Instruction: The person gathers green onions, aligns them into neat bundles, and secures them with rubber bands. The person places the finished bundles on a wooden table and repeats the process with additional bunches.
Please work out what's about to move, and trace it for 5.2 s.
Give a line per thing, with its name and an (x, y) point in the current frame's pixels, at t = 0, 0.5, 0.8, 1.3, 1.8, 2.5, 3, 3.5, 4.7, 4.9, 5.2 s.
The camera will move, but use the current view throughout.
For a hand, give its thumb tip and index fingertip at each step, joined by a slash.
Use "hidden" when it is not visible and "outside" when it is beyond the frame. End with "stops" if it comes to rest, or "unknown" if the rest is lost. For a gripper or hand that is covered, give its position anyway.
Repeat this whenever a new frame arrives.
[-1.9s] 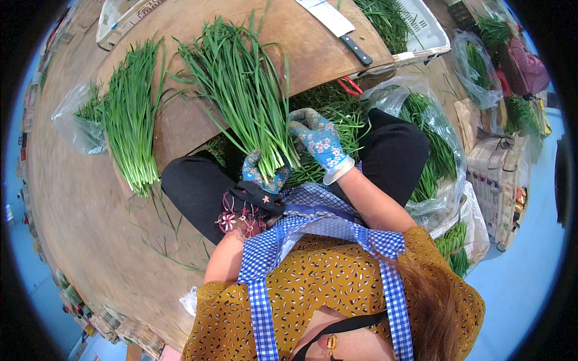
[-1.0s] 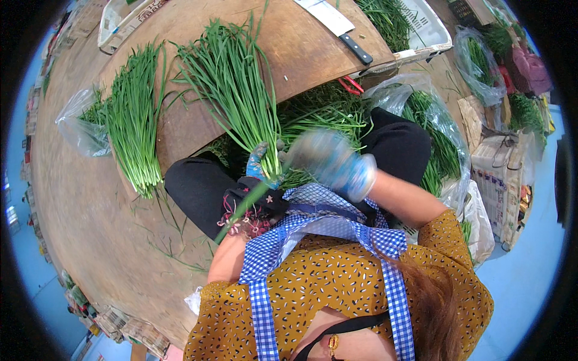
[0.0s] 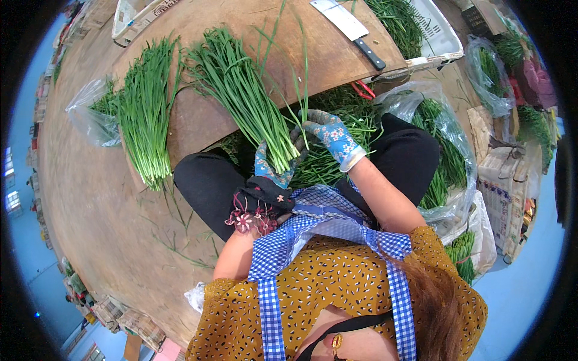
bunch of green onions: (242, 95) (244, 92) (249, 93) (249, 95) (247, 94) (246, 95) (246, 95) (246, 89) (246, 97) (251, 93) (253, 89)
left hand: (264, 138)/(283, 127) (271, 142)/(283, 135) (267, 141)/(283, 133) (266, 140)/(284, 132) (266, 140)/(283, 132) (266, 140)/(285, 130) (268, 138)/(281, 131) (289, 133)/(303, 117) (284, 147)/(294, 143) (288, 151)/(295, 151) (284, 150)/(292, 148)
right hand: (301, 125)/(298, 115) (287, 137)/(297, 133) (303, 128)/(307, 127) (295, 118)/(296, 107) (286, 111)/(290, 104) (293, 114)/(298, 103) (318, 97)/(316, 97) (321, 177)/(318, 172) (235, 83)/(233, 81) (243, 73)/(243, 75) (343, 24)/(348, 16)

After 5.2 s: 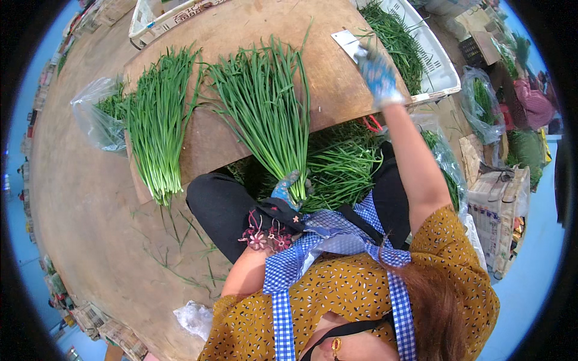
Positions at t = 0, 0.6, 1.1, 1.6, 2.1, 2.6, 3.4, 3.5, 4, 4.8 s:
bunch of green onions: (268, 113) (246, 112) (387, 32) (255, 12) hidden hidden hidden hidden hidden hidden
large bunch of green onions: (161, 125) (161, 125) (161, 125) (161, 125) (164, 116) (170, 111) (256, 140) (254, 136) (242, 115) (240, 28)
left hand: (294, 174)/(301, 172) (327, 198)/(325, 192) (247, 170)/(240, 153) (150, 176)/(139, 177) (163, 162)/(153, 161) (175, 142)/(166, 143) (274, 174)/(267, 163) (269, 171)/(270, 163) (267, 175)/(257, 148) (241, 111)/(221, 93)
right hand: (358, 59)/(362, 52) (281, 182)/(285, 155) (403, 54)/(406, 54) (264, 48)/(259, 54) (156, 167)/(170, 149) (168, 133)/(177, 143) (283, 180)/(280, 171) (283, 171)/(277, 165) (269, 178)/(272, 128) (273, 75)/(262, 37)

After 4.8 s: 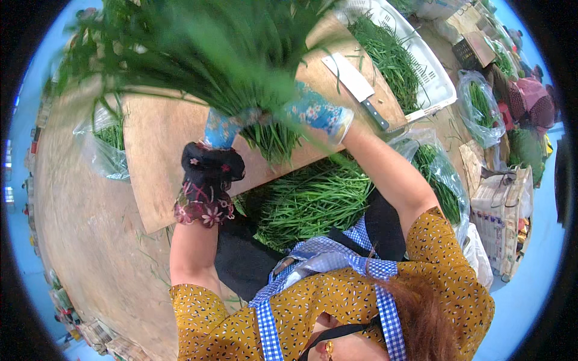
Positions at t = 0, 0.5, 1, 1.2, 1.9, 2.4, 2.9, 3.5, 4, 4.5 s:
large bunch of green onions: (230, 63) (260, 115) (262, 117) (265, 117) (259, 117) (257, 113) (257, 114) (260, 109) (255, 114) (263, 115)
left hand: (238, 144)/(219, 125) (257, 118)/(233, 120) (261, 128)/(230, 129) (273, 126)/(243, 105) (294, 140)/(297, 131) (298, 139)/(300, 129) stops
right hand: (260, 120)/(248, 80) (264, 125)/(266, 120) (305, 134)/(296, 126) (318, 142)/(310, 128) (352, 190)/(351, 185) (310, 177)/(305, 162) (310, 164)/(307, 162) (314, 195)/(313, 192) (282, 190)/(294, 182) (303, 206)/(306, 205)

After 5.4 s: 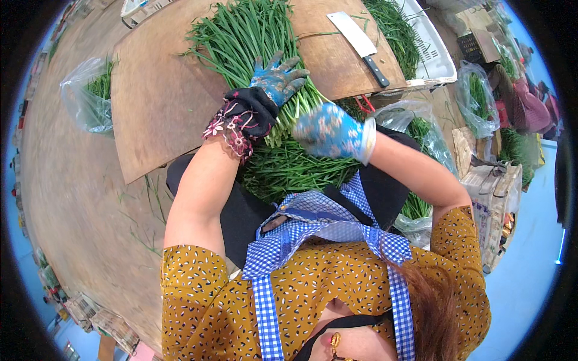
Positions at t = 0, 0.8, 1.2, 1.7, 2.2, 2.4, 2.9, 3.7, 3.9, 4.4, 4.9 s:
left hand: (301, 86)/(305, 73) (300, 87)/(302, 75) (299, 88)/(302, 77) (299, 85)/(304, 73) (299, 85)/(303, 73) (297, 86)/(301, 73) (272, 84)/(232, 71) (260, 91)/(254, 98) (254, 92)/(248, 101) (249, 95)/(247, 105) (259, 101)/(256, 108)
right hand: (305, 146)/(303, 139) (308, 115)/(312, 102) (290, 119)/(297, 116) (292, 124)/(301, 120) (482, 60)/(483, 55) (438, 41)/(439, 33) (290, 78)/(295, 72) (282, 95)/(285, 92) (345, 121)/(346, 104) (346, 225)/(346, 227) (385, 126)/(382, 123)

